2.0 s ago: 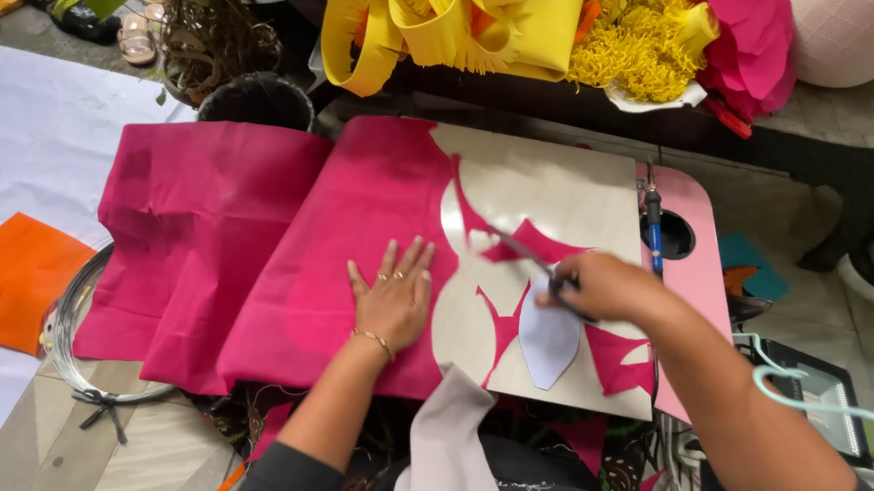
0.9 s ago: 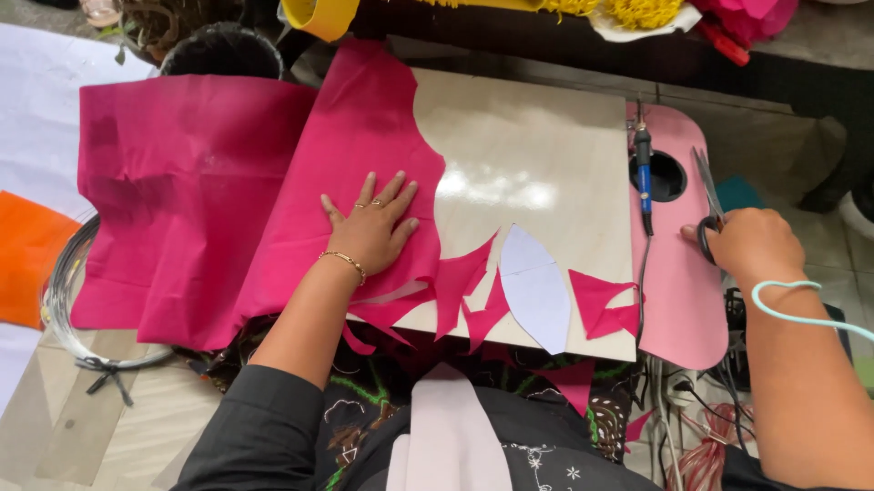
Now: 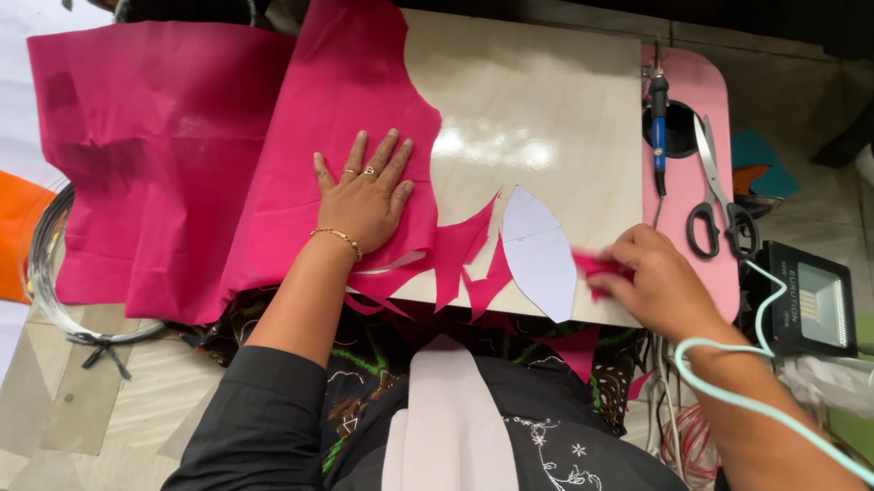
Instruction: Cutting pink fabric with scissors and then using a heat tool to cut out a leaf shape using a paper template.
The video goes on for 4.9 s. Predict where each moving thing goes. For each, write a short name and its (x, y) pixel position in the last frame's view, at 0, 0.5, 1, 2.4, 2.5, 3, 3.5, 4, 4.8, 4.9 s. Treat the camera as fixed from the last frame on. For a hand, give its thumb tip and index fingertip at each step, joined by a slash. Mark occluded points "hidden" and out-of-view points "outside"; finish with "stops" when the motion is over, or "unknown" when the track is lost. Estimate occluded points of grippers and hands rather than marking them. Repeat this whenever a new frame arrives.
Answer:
large pink fabric sheet: (253, 164) (251, 169) (256, 165) (291, 161) (288, 157) (294, 148) stops
white leaf-shaped paper template: (538, 254) (538, 254) (538, 254) (495, 193) (491, 186) stops
notched pink fabric scrap: (595, 269) (521, 244) (460, 344) hidden hidden hidden hidden hidden hidden hidden
long jagged pink fabric scrap: (455, 248) (451, 251) (377, 395) hidden hidden hidden hidden hidden hidden hidden
small forked pink fabric scrap: (485, 288) (461, 300) hidden hidden hidden hidden hidden hidden hidden hidden
left hand: (410, 180)/(409, 141) (409, 181)/(410, 143) (411, 182)/(410, 142) (460, 220)/(451, 172) (454, 215)/(448, 166) (494, 222)/(493, 172) (501, 227)/(492, 169) stops
right hand: (591, 280)/(594, 271) (450, 311)/(465, 291) (390, 409)/(395, 397) (516, 175)/(524, 153) (534, 189)/(533, 163) (532, 240)/(531, 216) (537, 242)/(537, 215) (542, 242)/(541, 217) stops

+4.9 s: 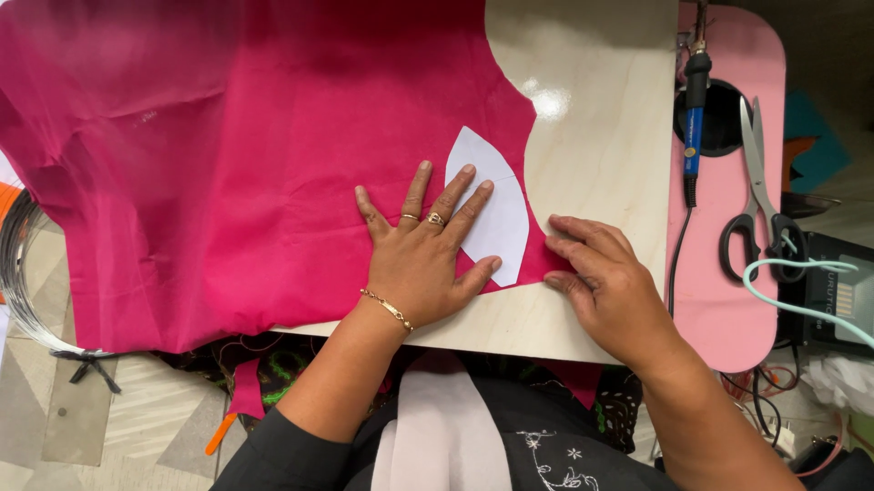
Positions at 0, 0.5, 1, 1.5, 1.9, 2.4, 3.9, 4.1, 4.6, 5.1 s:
blue soldering iron: (692, 121) (692, 121) (692, 121) (691, 117) (711, 103) (745, 190) (611, 143) (608, 141) (602, 140) (599, 140)
left hand: (492, 263)/(488, 186) (490, 261)/(487, 186) (493, 241)/(481, 160) (497, 239)/(479, 155) (496, 239)/(478, 157) (499, 238)/(479, 160) (502, 253)/(474, 150) stops
right hand: (543, 277)/(544, 240) (513, 272)/(513, 254) (511, 277)/(512, 255) (701, 118)/(727, 113) (705, 110)/(714, 101) (742, 209)/(751, 150) (562, 151)/(571, 137) (559, 150)/(567, 136) (554, 150)/(562, 136) (552, 152)/(558, 136)

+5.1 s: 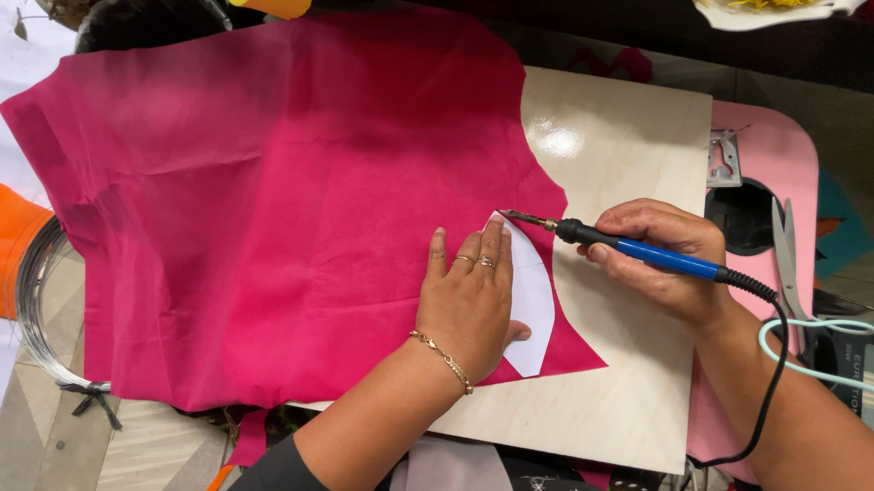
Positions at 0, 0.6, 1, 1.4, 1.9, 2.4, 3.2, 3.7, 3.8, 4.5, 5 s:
blue soldering iron: (639, 248) (637, 248) (631, 245) (632, 253) (637, 260) (640, 269) (646, 281) (651, 290) (652, 292) (654, 304) (658, 315)
right hand: (589, 254)/(596, 238) (583, 252)/(598, 233) (583, 246)/(596, 236) (586, 253)/(600, 244) (592, 260)/(605, 248) (595, 268)/(606, 254) (601, 279)/(611, 265) (609, 288)/(619, 274) (609, 288)/(620, 276) (613, 297)/(621, 283) (617, 306)/(623, 290)

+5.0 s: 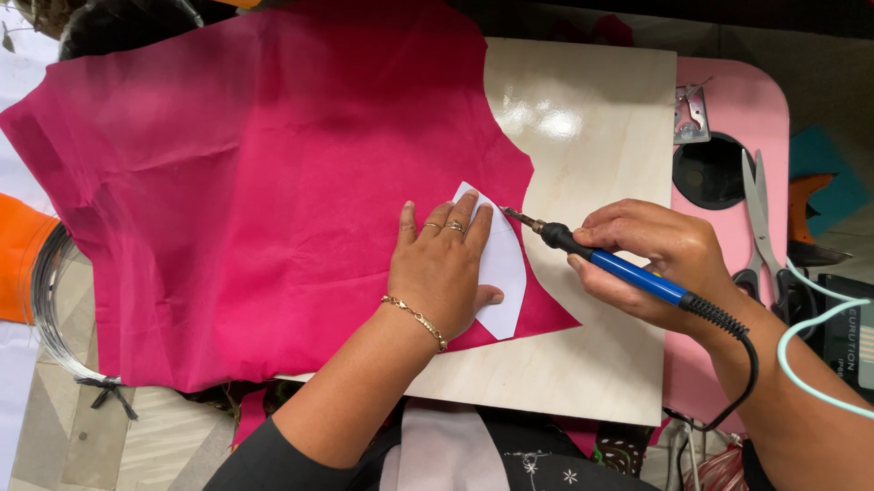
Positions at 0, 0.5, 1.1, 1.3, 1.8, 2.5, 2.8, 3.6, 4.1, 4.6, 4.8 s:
blue soldering iron: (610, 265) (612, 274) (613, 288) (610, 291) (609, 292) (606, 305) (606, 310) (606, 323) (605, 328) (603, 335) (602, 337)
left hand: (500, 297)/(485, 208) (498, 297)/(492, 216) (499, 297)/(491, 216) (498, 296)/(493, 216) (498, 295)/(502, 228) (499, 295)/(504, 225) (504, 300)/(503, 226) (511, 312)/(504, 226) (511, 312)/(510, 239) stops
right hand: (571, 259)/(577, 243) (571, 266)/(581, 251) (574, 277)/(582, 263) (572, 281)/(581, 267) (574, 283)/(579, 270) (572, 291)/(580, 281) (572, 296)/(580, 283) (576, 307)/(582, 294) (577, 309)/(582, 300) (566, 315)/(577, 303) (568, 318)/(579, 306)

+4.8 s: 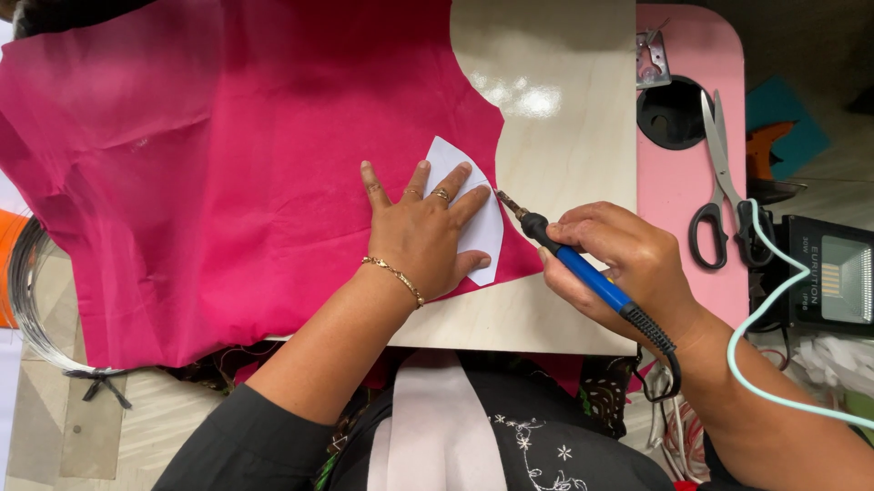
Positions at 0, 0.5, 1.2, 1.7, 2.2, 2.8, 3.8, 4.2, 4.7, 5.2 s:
white leaf-shaped paper template: (472, 211) (472, 211) (472, 211) (472, 211) (472, 211) (472, 211) (472, 211) (472, 211) (468, 209) (468, 181)
blue soldering iron: (572, 262) (570, 267) (570, 274) (571, 270) (568, 270) (568, 286) (568, 297) (569, 305) (568, 305) (590, 288)
left hand: (484, 258)/(484, 190) (485, 258)/(485, 191) (484, 257)/(486, 193) (487, 258)/(487, 200) (485, 257)/(490, 205) (485, 257)/(491, 205) (488, 264)/(492, 213) (488, 264)/(494, 217) (484, 264)/(489, 221) (489, 231)/(490, 192)
right hand: (540, 248)/(550, 235) (536, 254)/(550, 239) (537, 255)/(552, 245) (535, 255)/(551, 244) (536, 257)/(553, 247) (534, 269)/(551, 259) (534, 281)/(551, 271) (533, 288)/(550, 275) (537, 289)/(551, 280) (559, 266)/(572, 258)

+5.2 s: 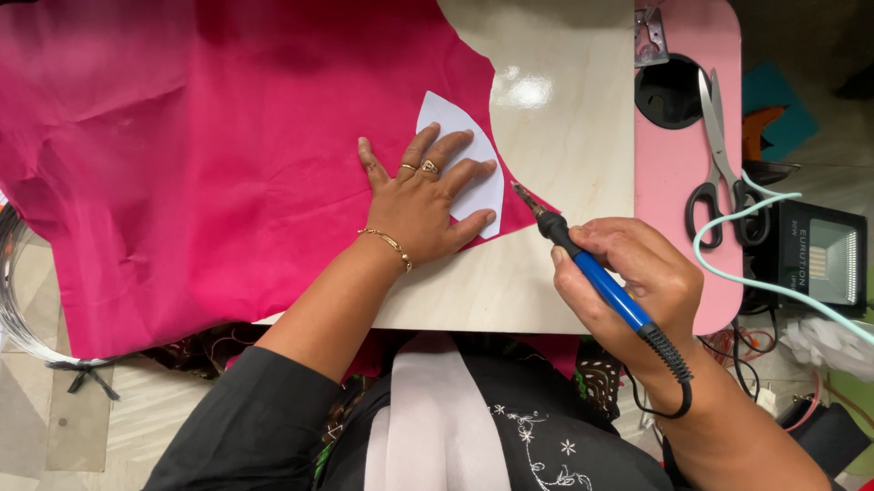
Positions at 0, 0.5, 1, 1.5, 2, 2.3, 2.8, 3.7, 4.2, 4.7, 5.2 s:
blue soldering iron: (590, 267) (581, 245) (578, 240) (571, 240) (569, 248) (568, 257) (563, 271) (556, 285) (554, 286) (552, 292) (550, 299)
right hand: (559, 246)/(572, 237) (552, 224)/(566, 215) (547, 220)/(562, 210) (540, 223)/(555, 213) (540, 233)/(555, 220) (539, 238)/(554, 228) (535, 251)/(550, 241) (529, 263)/(542, 255) (525, 265)/(540, 256) (527, 270)/(540, 262) (524, 277)/(538, 269)

